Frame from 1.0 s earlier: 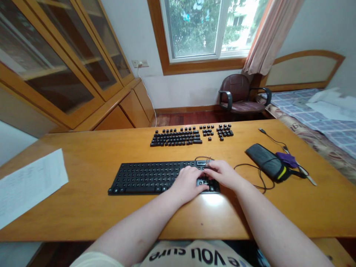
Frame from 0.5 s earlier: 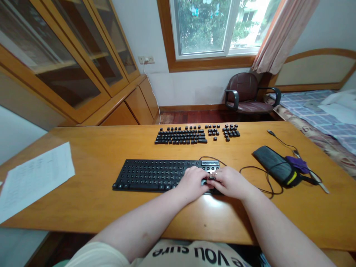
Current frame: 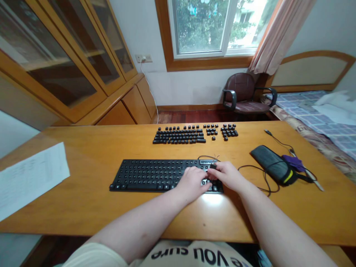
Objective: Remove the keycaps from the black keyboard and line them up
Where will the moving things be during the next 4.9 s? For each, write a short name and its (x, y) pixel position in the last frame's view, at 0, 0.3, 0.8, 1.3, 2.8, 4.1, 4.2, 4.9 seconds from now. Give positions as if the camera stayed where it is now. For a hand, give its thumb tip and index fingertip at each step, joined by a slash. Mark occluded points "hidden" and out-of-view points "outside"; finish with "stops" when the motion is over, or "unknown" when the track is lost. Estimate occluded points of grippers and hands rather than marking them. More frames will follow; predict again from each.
wire keycap puller with black handle: (214, 167) (215, 178) (213, 172) (219, 167) (218, 163) (213, 170) (212, 170) (237, 137)
small black keycap: hidden hidden hidden (206, 176) (200, 170) (202, 167) (202, 167) (232, 140)
left hand: (210, 186)/(207, 181) (210, 187)/(209, 180) (211, 186)/(209, 182) (209, 182)/(211, 174) (205, 172)/(207, 167) (206, 172)/(203, 160) (205, 170)/(202, 159) (202, 163)/(202, 161)
right hand: (208, 170)/(210, 178) (209, 183)/(211, 187) (209, 177)/(213, 183) (211, 171)/(210, 175) (210, 167)/(207, 170) (204, 174)/(203, 169) (205, 173)/(204, 169) (232, 140)/(235, 139)

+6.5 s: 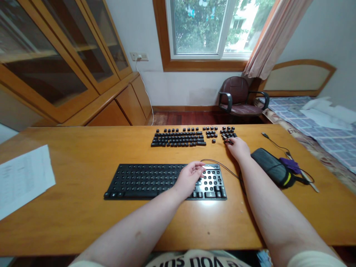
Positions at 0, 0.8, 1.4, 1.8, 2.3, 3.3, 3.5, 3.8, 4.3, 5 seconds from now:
wire keycap puller with black handle: (236, 147) (236, 162) (224, 170) (218, 174) (213, 182) (223, 172) (225, 172) (221, 175) (225, 165) (225, 177)
left hand: (204, 168)/(204, 166) (219, 196)/(217, 182) (218, 201)/(215, 184) (214, 196)/(210, 180) (213, 190)/(211, 183) (212, 184)/(213, 177) (212, 183)/(213, 176) (210, 181)/(214, 175) (213, 183)/(213, 176) (210, 182)/(214, 180)
right hand: (227, 143)/(227, 141) (230, 166)/(228, 161) (222, 174)/(224, 170) (216, 176)/(218, 175) (213, 187)/(208, 186) (218, 176)/(215, 175) (219, 176)/(215, 175) (217, 178)/(212, 179) (222, 170)/(219, 171) (214, 184)/(214, 177)

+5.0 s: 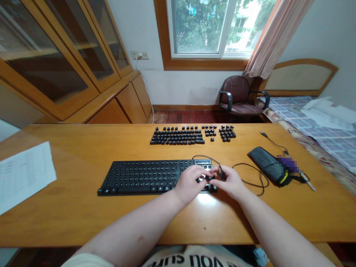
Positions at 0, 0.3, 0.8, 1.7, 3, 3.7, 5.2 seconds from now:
wire keycap puller with black handle: (222, 174) (226, 170) (246, 139) (241, 140) (233, 154) (219, 165) (222, 177)
small black keycap: (209, 178) (212, 171) (237, 140) (233, 140) stops
left hand: (207, 179)/(211, 177) (208, 181)/(210, 168) (203, 175)/(205, 173) (203, 175)/(205, 173) (219, 197)/(215, 177) (216, 194)/(212, 175) (215, 191)/(213, 179)
right hand: (211, 181)/(211, 174) (215, 172)/(216, 167) (237, 139)/(240, 138) (235, 141)/(237, 140) (229, 155)/(228, 152) (216, 168)/(215, 169) (215, 176)/(215, 179)

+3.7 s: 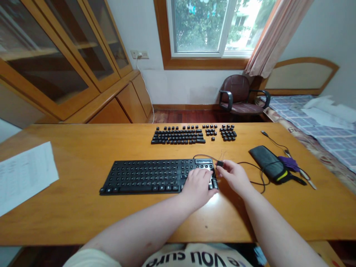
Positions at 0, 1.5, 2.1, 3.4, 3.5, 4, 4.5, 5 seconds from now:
wire keycap puller with black handle: (220, 164) (223, 176) (223, 171) (222, 175) (221, 175) (224, 176) (225, 176) (231, 173)
left hand: (217, 192)/(214, 175) (216, 190)/(214, 178) (218, 192)/(213, 177) (217, 191)/(216, 181) (217, 190)/(216, 180) (217, 189)/(216, 181) (217, 191)/(216, 183) (212, 184)/(218, 172)
right hand: (217, 167)/(216, 168) (216, 175)/(216, 178) (218, 171)/(218, 176) (216, 173)/(218, 177) (216, 173)/(218, 177) (218, 173)/(219, 178) (219, 172)/(220, 177) (223, 173)/(222, 175)

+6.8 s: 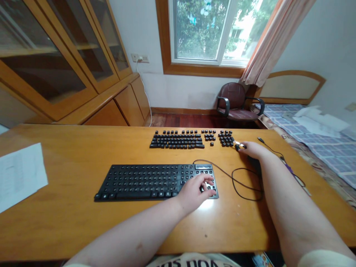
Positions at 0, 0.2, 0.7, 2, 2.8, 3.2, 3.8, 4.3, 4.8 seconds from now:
wire keycap puller with black handle: (240, 145) (240, 144) (244, 141) (241, 142) (241, 141) (241, 142) (228, 171) (216, 181) (216, 183)
left hand: (214, 193)/(213, 181) (213, 193)/(213, 180) (213, 191)/(213, 180) (212, 191)/(213, 180) (212, 191)/(213, 180) (212, 191)/(213, 180) (211, 202)/(209, 190) (211, 196)/(207, 187) (211, 193)/(209, 189)
right hand: (240, 151)/(238, 148) (238, 151)/(238, 145) (237, 142)/(242, 145) (237, 144)/(239, 146) (236, 143)/(239, 145) (237, 142)/(240, 145) (222, 174)/(219, 173) (212, 185)/(212, 189) (212, 186)/(210, 187)

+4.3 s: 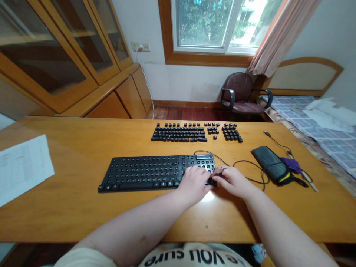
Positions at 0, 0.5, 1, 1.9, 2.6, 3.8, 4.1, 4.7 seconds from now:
wire keycap puller with black handle: (219, 174) (219, 176) (219, 168) (235, 174) (227, 170) (234, 160) (229, 172) (226, 186)
wide black keycap: hidden hidden hidden (213, 174) (210, 175) (205, 172) (209, 172) (208, 173)
left hand: (213, 189)/(209, 180) (213, 186)/(211, 182) (213, 186)/(213, 181) (213, 177)/(216, 171) (217, 182)/(212, 173) (210, 175)/(210, 169) (213, 180)/(208, 171) (215, 181)/(210, 171)
right hand: (214, 178)/(214, 182) (214, 179)/(213, 180) (215, 170)/(215, 174) (229, 176)/(223, 173) (223, 170)/(218, 170) (230, 159)/(225, 161) (218, 172)/(214, 168) (215, 180)/(208, 175)

